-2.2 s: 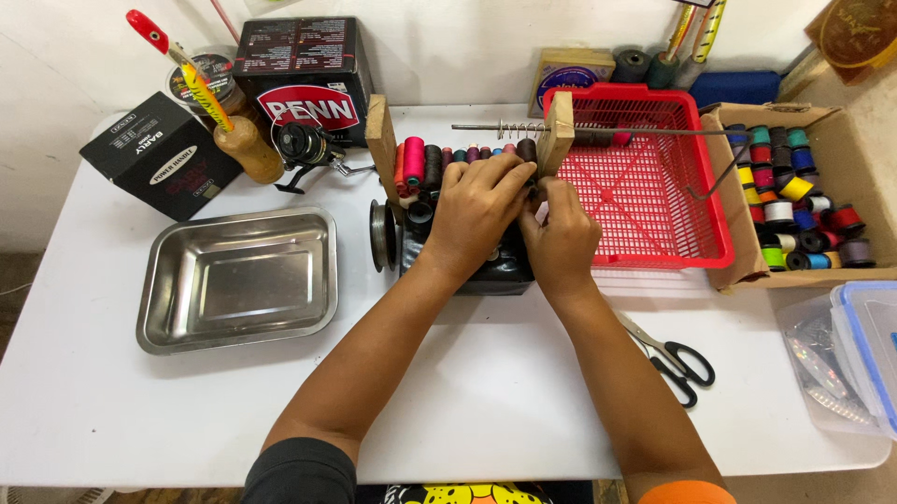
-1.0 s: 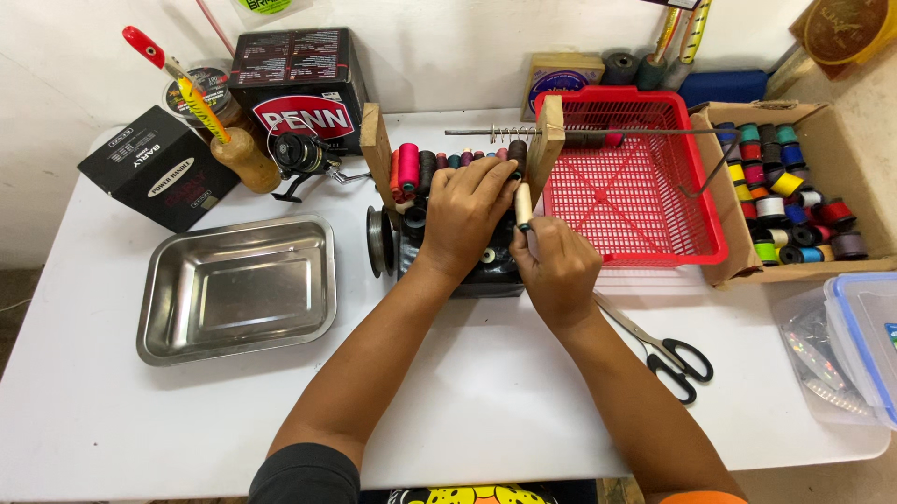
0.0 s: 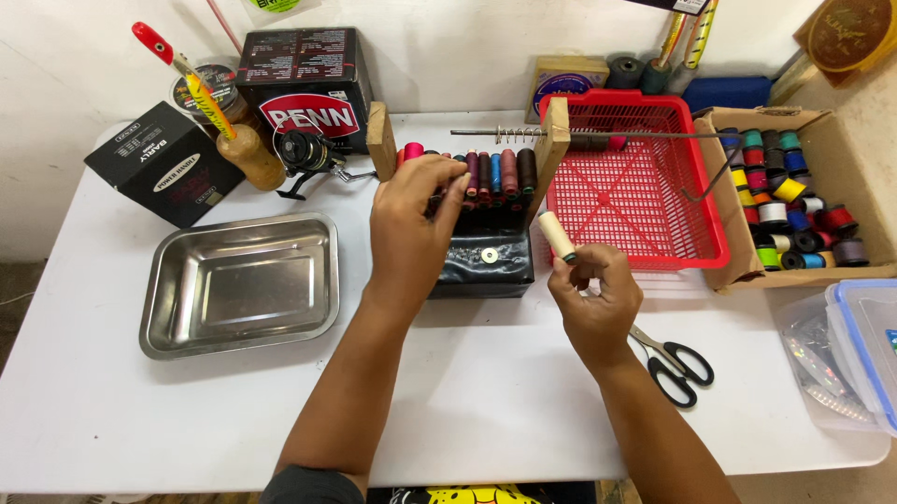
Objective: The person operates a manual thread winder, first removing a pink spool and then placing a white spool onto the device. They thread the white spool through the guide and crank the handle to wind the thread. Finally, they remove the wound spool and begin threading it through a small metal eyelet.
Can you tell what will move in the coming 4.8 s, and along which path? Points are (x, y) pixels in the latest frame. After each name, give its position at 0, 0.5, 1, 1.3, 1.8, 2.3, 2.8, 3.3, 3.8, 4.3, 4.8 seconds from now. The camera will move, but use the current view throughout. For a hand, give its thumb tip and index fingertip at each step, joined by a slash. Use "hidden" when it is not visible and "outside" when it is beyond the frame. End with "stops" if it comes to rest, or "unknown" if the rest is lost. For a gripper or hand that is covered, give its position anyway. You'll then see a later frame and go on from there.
cream thread spool: (556, 235) (446, 268) (434, 313) (422, 332) (498, 242) (477, 215) (482, 166) (469, 176) (475, 177) (459, 199) (429, 137)
left hand: (469, 179)/(468, 169) (435, 203)/(445, 194) (481, 248)/(492, 258) (401, 255)/(418, 273) (258, 351)/(256, 326) (479, 243)/(475, 226) (433, 185)/(435, 158) (456, 179)/(458, 185) (469, 199)/(475, 210) (458, 218)/(464, 224) (430, 169)/(439, 175)
right hand: (558, 258)/(576, 255) (465, 287)/(474, 269) (434, 320)/(444, 313) (431, 344)/(434, 336) (522, 255)/(523, 246) (507, 214)/(497, 210) (502, 184)/(519, 163) (482, 193)/(486, 165) (488, 195)/(497, 179) (466, 218)/(459, 183) (446, 146)/(432, 125)

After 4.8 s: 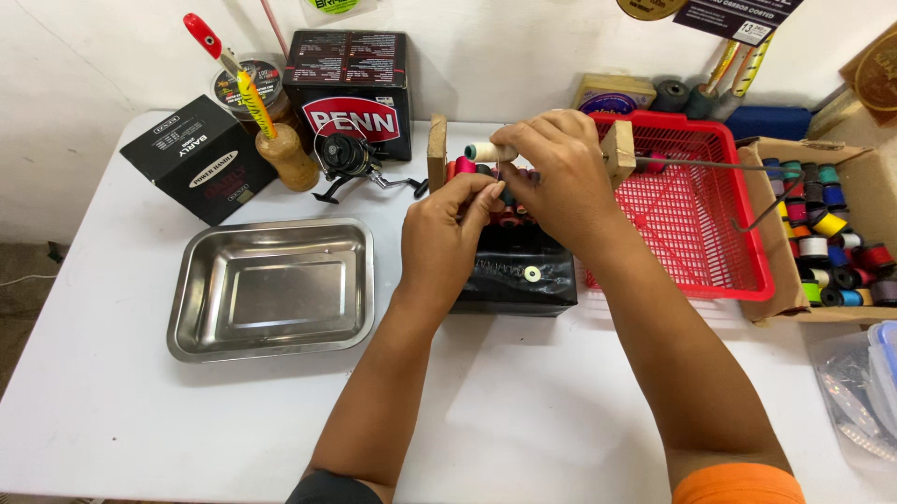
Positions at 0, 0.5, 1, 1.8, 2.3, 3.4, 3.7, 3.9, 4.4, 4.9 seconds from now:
cream thread spool: (489, 151) (489, 145) (516, 149) (527, 152) stops
small metal washer: (533, 273) (533, 273) (533, 273) (533, 273) (533, 273) (530, 275) (529, 278) (535, 265) (556, 221) (541, 218)
left hand: (497, 186)/(504, 193) (493, 181)/(500, 186) (511, 190)/(511, 194) (521, 199)/(518, 203) (502, 260)/(504, 251) (502, 282)/(511, 265) (497, 280)/(502, 266) (497, 283)/(500, 266) (552, 237)/(557, 210) (548, 231)/(546, 198)
right hand: (506, 162)/(496, 141) (505, 156)/(497, 140) (531, 158)/(533, 143) (544, 161)/(551, 149) (587, 219)/(591, 203) (540, 287)/(533, 267) (541, 287)/(532, 269) (542, 288)/(537, 277) (555, 220)/(555, 216) (545, 226)/(542, 208)

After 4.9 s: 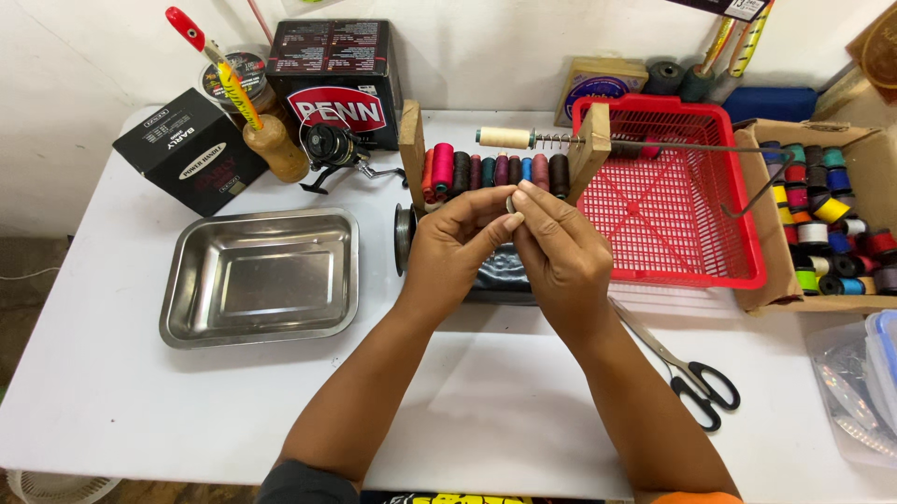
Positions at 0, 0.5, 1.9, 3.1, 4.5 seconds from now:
small metal washer: (512, 204) hidden (476, 140) (475, 130) (473, 130)
metal coil spring: (476, 253) (476, 253) (476, 253) (476, 253) (463, 177)
left hand: (520, 218)/(519, 184) (457, 160)/(454, 138) (473, 152)/(478, 132) (472, 154)/(475, 112) (454, 194)/(454, 173)
right hand: (515, 212)/(510, 194) (732, 157)/(730, 131) (780, 156)/(769, 149) (773, 157)/(766, 152) (755, 160)/(748, 153)

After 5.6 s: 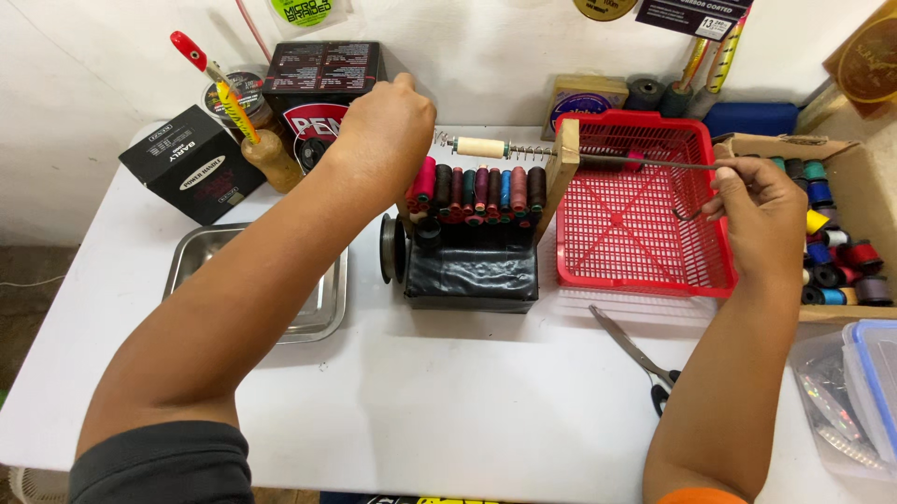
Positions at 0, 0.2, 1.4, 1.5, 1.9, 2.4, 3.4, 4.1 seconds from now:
metal rod with crank handle: (624, 160) (624, 160) (620, 158) (617, 156) (608, 157) (594, 156) (596, 156) (588, 155)
left hand: (393, 144)/(410, 134) (397, 144)/(410, 129) (416, 157)/(427, 150) (418, 159)/(427, 150) (422, 162)/(427, 154) (422, 156)/(428, 155) stops
right hand: (724, 172)/(716, 170) (724, 173)/(717, 169) (716, 163)/(705, 156) (716, 160)/(706, 153) (700, 159)/(689, 152) (688, 160)/(673, 156) (689, 159)/(678, 152) (681, 159)/(667, 149)

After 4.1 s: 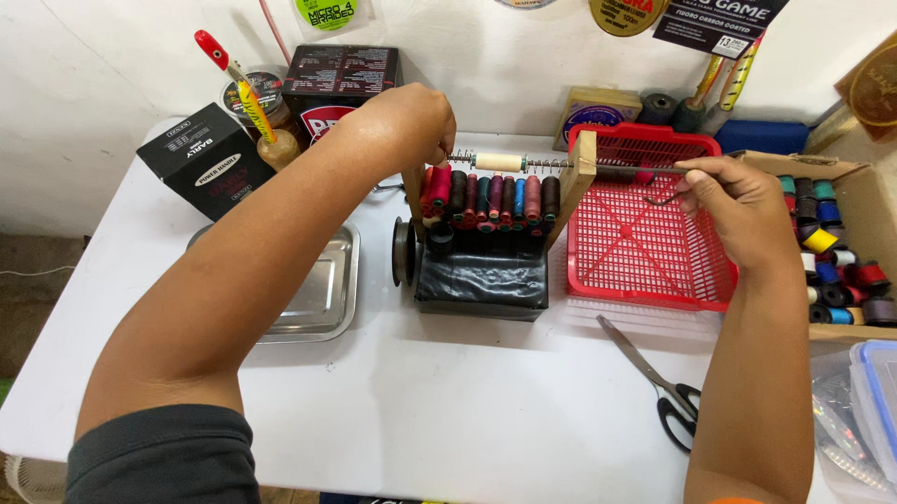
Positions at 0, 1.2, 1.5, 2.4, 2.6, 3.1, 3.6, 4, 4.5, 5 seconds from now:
metal rod with crank handle: (600, 167) (549, 163) (548, 164) (530, 169) stops
black fishing line spool: (402, 253) (402, 253) (402, 253) (402, 253) (402, 255) (397, 250) (334, 158) (338, 146) (364, 151) (386, 149)
left hand: (436, 160)/(441, 160) (438, 168)/(445, 157) (432, 169)/(447, 132) (379, 235)/(377, 238) (391, 246)/(383, 245) (399, 258)/(386, 253) (323, 162)/(319, 160) (331, 149)/(325, 147) (361, 157)/(351, 153) (397, 171)/(379, 158)
right hand: (693, 174)/(679, 164) (636, 172)/(624, 170) (646, 169)/(635, 164) (615, 221)/(605, 215) (589, 245)/(578, 241) (555, 267)/(547, 264) (568, 266)/(558, 263) (570, 266)/(560, 263) (567, 267)/(557, 262) (561, 266)/(552, 262)

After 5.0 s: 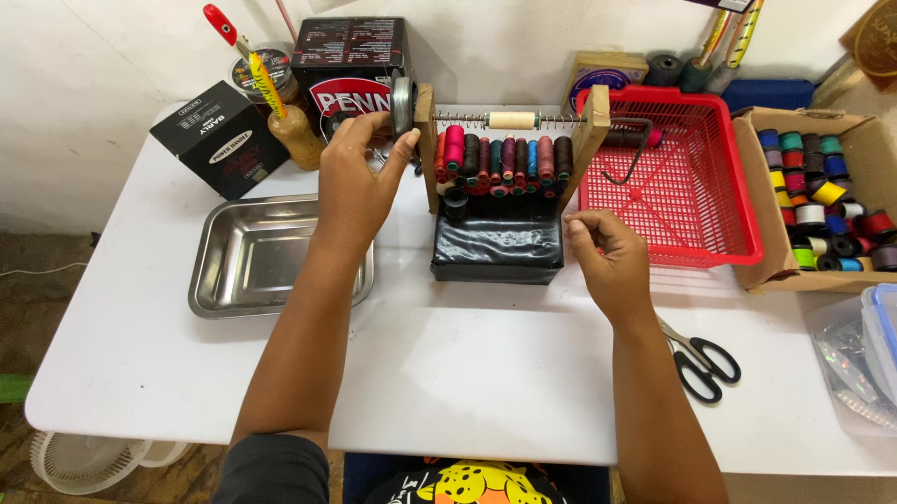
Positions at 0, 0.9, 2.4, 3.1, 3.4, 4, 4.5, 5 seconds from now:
black fishing line spool: (401, 112) (404, 121) (410, 127) (407, 124) (406, 128) (412, 129) (406, 131) hidden
left hand: (414, 131)/(395, 120) (375, 94)/(374, 92) (415, 166)/(419, 132) (417, 181)/(417, 187) (406, 175)/(400, 158) (414, 142)/(421, 147) (412, 175)/(419, 189) (411, 189)/(414, 202)
right hand: (576, 224)/(567, 221) (484, 237)/(482, 238) (370, 86)/(387, 90) (377, 84)/(390, 89) (381, 78)/(406, 97) (383, 79)/(392, 89) (375, 93)/(379, 65) (386, 173)/(372, 109)

